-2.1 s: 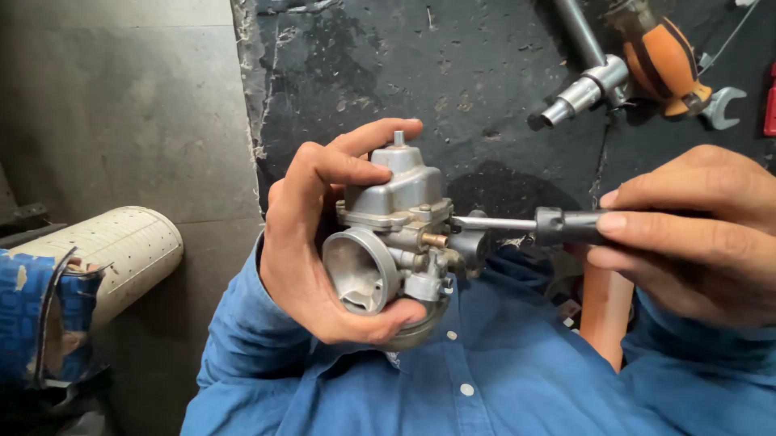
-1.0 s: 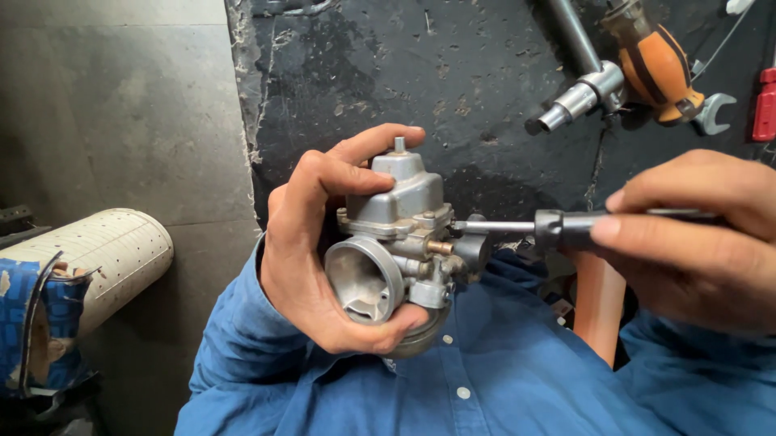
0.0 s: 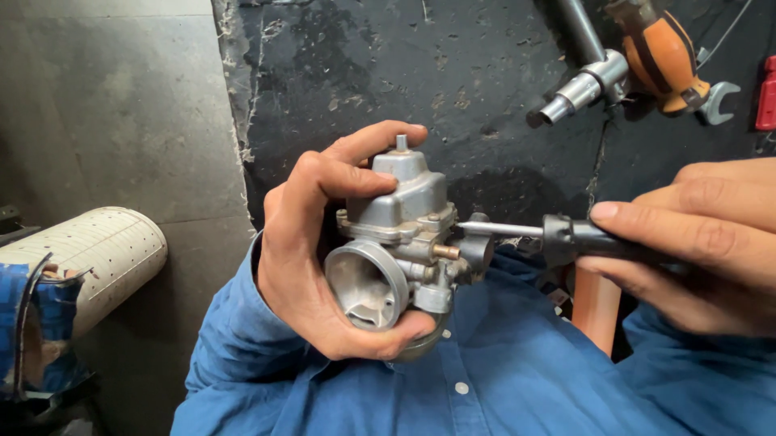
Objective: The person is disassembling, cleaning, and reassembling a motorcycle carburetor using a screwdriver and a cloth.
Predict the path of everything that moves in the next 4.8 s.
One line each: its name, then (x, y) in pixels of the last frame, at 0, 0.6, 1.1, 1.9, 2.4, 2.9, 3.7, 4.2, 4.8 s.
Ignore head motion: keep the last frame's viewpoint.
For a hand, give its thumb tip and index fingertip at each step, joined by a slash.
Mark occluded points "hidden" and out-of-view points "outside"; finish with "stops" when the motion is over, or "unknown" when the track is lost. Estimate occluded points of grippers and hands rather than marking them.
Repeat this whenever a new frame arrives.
right hand: (589, 270)/(595, 213) (599, 274)/(600, 229) (617, 297)/(623, 246) (593, 276)/(618, 220) (598, 263)/(623, 214) (591, 262)/(626, 223) (603, 259)/(607, 212) (601, 262)/(622, 219) (611, 260)/(626, 201)

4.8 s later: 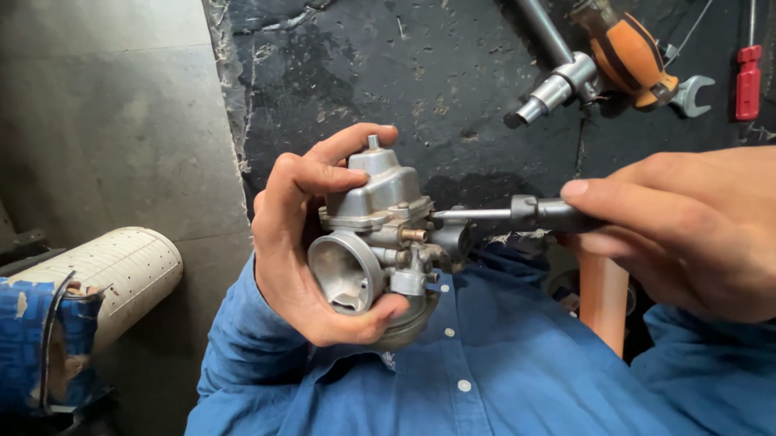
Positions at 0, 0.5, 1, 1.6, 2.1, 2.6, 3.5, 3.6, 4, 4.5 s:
silver metal carburetor: (380, 239) (381, 235) (384, 226) (383, 227) (383, 227) (381, 226) (377, 233) (379, 236) (387, 237) (410, 251)
black-handled flat screwdriver: (559, 213) (563, 206) (552, 217) (548, 212) (546, 196) (560, 136) (554, 163) (554, 166) (551, 178) (594, 214)
left hand: (401, 299)/(354, 182) (401, 296)/(354, 180) (400, 289)/(355, 171) (398, 286)/(355, 170) (398, 286)/(352, 173) (397, 293)/(354, 169) (393, 302)/(357, 173) (393, 305)/(361, 174) (375, 299)/(358, 175) (413, 311)/(390, 226)
right hand: (591, 245)/(587, 184) (576, 230)/(604, 186) (586, 262)/(591, 187) (573, 251)/(572, 189) (607, 231)/(549, 202) (568, 153)/(569, 118) (473, 234)/(442, 209) (479, 237)/(442, 210) (556, 216)/(540, 181) (591, 240)/(614, 200)

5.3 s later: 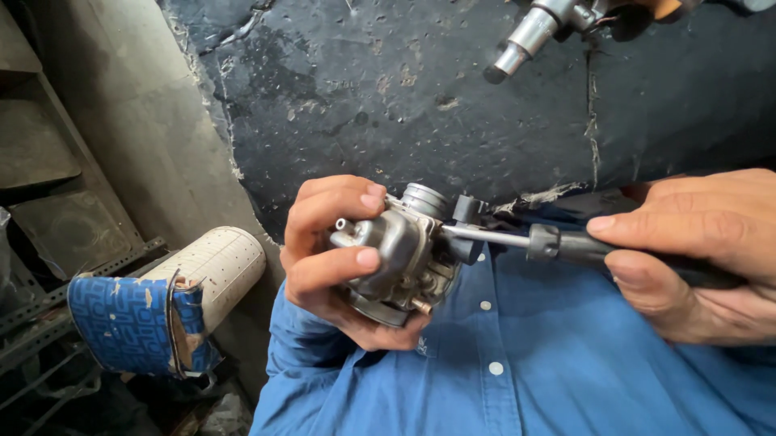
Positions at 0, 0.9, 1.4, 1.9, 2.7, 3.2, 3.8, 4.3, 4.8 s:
silver metal carburetor: (404, 256) (400, 258) (400, 258) (401, 258) (410, 246) (414, 237) (410, 235) (410, 232) (408, 226)
black-handled flat screwdriver: (582, 248) (574, 253) (567, 268) (566, 261) (575, 247) (570, 223) (564, 212) (549, 217) (559, 202)
left hand: (433, 306)/(365, 249) (438, 306)/(366, 254) (436, 308)/(367, 251) (437, 306)/(366, 251) (438, 289)/(373, 228) (444, 275)/(377, 221) (438, 270)/(371, 216) (436, 269)/(375, 214) (438, 261)/(369, 208)
right hand: (607, 265)/(612, 221) (555, 282)/(592, 261) (577, 311)/(602, 274) (593, 303)/(607, 287) (570, 281)/(610, 265) (567, 258)/(595, 201) (553, 260)/(582, 191) (579, 248)/(580, 204) (569, 234)/(578, 176)

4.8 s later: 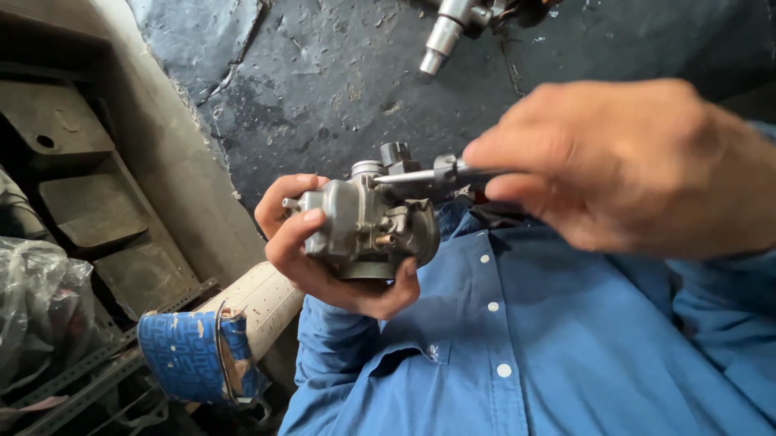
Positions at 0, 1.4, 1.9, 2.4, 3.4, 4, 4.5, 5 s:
silver metal carburetor: (360, 219) (380, 242) (372, 235) (368, 226) (374, 218) (381, 214) (361, 220) (339, 236)
black-handled flat screwdriver: (478, 171) (544, 245) (513, 236) (507, 227) (516, 71) hidden hidden hidden
small brass needle screw: hidden hidden (360, 180) (360, 180) (360, 180) (354, 183) (386, 126) (392, 95)
left hand: (404, 248)/(310, 208) (420, 270)/(309, 241) (416, 263)/(292, 240) (416, 260)/(287, 228) (410, 252)/(287, 219) (413, 251)/(287, 217) (344, 274)/(239, 222) (263, 268)/(214, 200)
right hand: (500, 200)/(482, 143) (535, 252)/(540, 240) (473, 261)/(495, 249) (466, 258)/(484, 247) (469, 97)/(473, 95) (377, 195)/(373, 165) (405, 115)/(388, 99) (421, 110)/(403, 72)

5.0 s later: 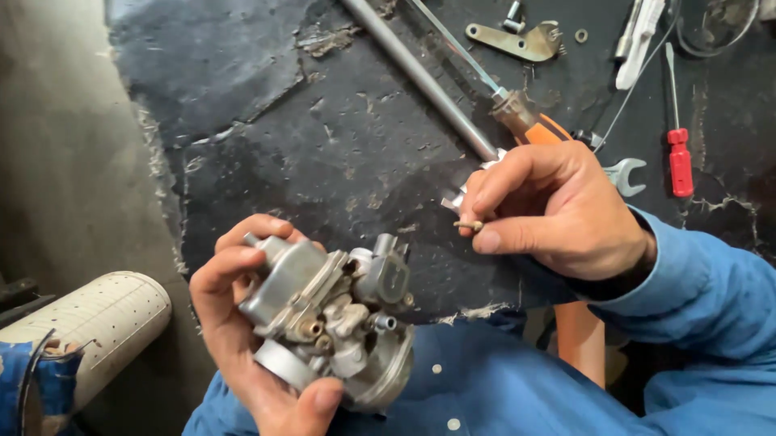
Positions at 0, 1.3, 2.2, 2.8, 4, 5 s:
silver metal carburetor: (330, 317) hidden (340, 340) stops
small brass needle screw: (469, 225) (616, 233) (617, 64) (597, 62) (558, 63) hidden
left hand: (330, 370)/(251, 250) (565, 309)/(677, 286) (586, 58)/(576, 62) (591, 12)/(537, 86) (550, 63)/(535, 49) (540, 79)/(555, 59)
right hand: (486, 247)/(487, 213) (592, 222)/(571, 211) outside outside (555, 80)/(557, 69) (546, 70)/(538, 77)

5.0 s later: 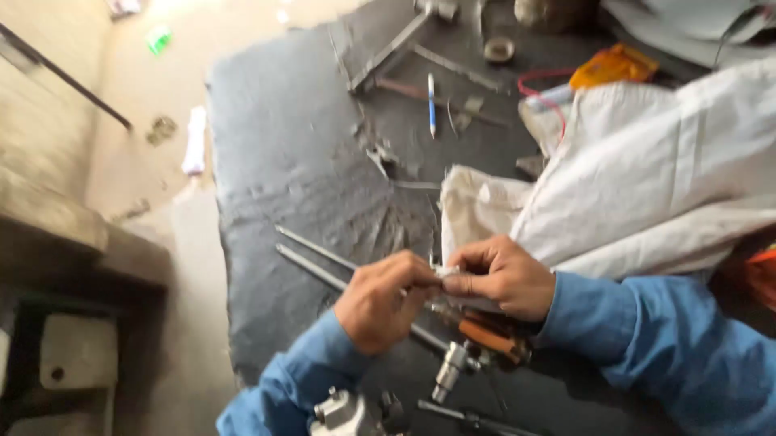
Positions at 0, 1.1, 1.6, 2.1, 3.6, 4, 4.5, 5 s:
small brass needle screw: hidden hidden (438, 269) (445, 281) (448, 286) (443, 287) (441, 284) (445, 289)
large white cloth: (637, 188) (637, 178) (612, 187) (605, 190) (598, 201) (588, 203) stops
right hand: (446, 279)/(448, 282) (444, 278)/(444, 284) (466, 266)/(449, 273) (455, 289)/(457, 282) (461, 278)/(456, 293) (461, 295)/(455, 277) (462, 281)/(465, 266) (467, 292)/(463, 297)

